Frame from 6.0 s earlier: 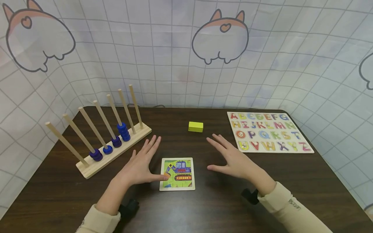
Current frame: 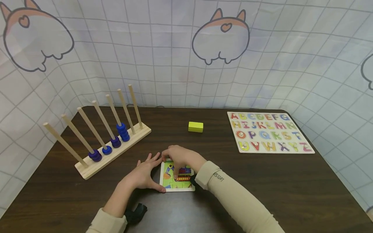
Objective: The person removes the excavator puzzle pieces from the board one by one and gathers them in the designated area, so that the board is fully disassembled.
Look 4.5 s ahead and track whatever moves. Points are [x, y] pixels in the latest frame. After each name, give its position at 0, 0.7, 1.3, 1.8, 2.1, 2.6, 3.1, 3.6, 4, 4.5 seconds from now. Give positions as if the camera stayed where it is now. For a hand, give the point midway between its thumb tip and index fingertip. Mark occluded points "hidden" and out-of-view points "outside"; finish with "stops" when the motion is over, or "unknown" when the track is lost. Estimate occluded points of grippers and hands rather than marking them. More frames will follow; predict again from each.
green corner puzzle piece with excavator arm joint: [169, 166] [169, 166] [169, 165] [169, 164] [169, 163] [174, 163] [184, 162] [195, 161] [203, 161] [207, 159]
right hand: [168, 168] [169, 168] [169, 166] [168, 164] [168, 162] [173, 162] [183, 161] [194, 159] [202, 158] [205, 157]

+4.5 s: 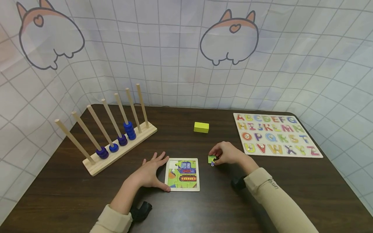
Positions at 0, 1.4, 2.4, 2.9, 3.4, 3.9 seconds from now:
right hand: [211, 158] [198, 159] [181, 163] stops

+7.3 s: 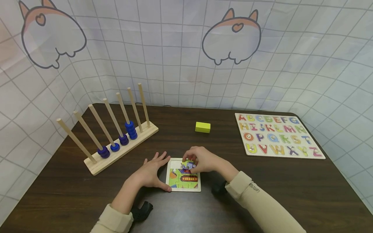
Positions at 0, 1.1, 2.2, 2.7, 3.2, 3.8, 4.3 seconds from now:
green and purple edge puzzle piece with side tabs: [188, 164] [209, 165] [229, 160] stops
right hand: [186, 165] [207, 163] [227, 159] [227, 159] [227, 158] [220, 158] [209, 159]

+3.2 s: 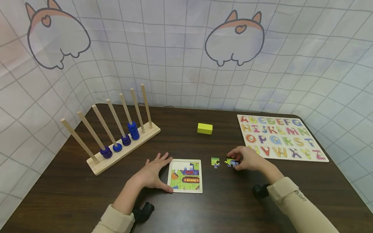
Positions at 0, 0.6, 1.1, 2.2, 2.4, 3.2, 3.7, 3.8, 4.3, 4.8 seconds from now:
green corner puzzle piece with cab window: [195, 166] [195, 166] [195, 166] [195, 166] [195, 166] [194, 166] [194, 166] [194, 166] [200, 165] [211, 164]
right hand: [229, 160] [222, 159] [211, 160] [191, 166] [191, 167] [191, 168] [191, 167] [191, 166] [197, 165] [208, 163]

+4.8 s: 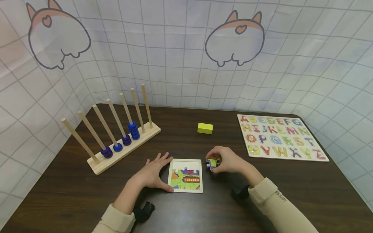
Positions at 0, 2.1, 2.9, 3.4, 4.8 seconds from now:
green corner puzzle piece with cab window: [211, 164] [247, 164] stops
right hand: [208, 163] [241, 162] [238, 162] [228, 164] [188, 168]

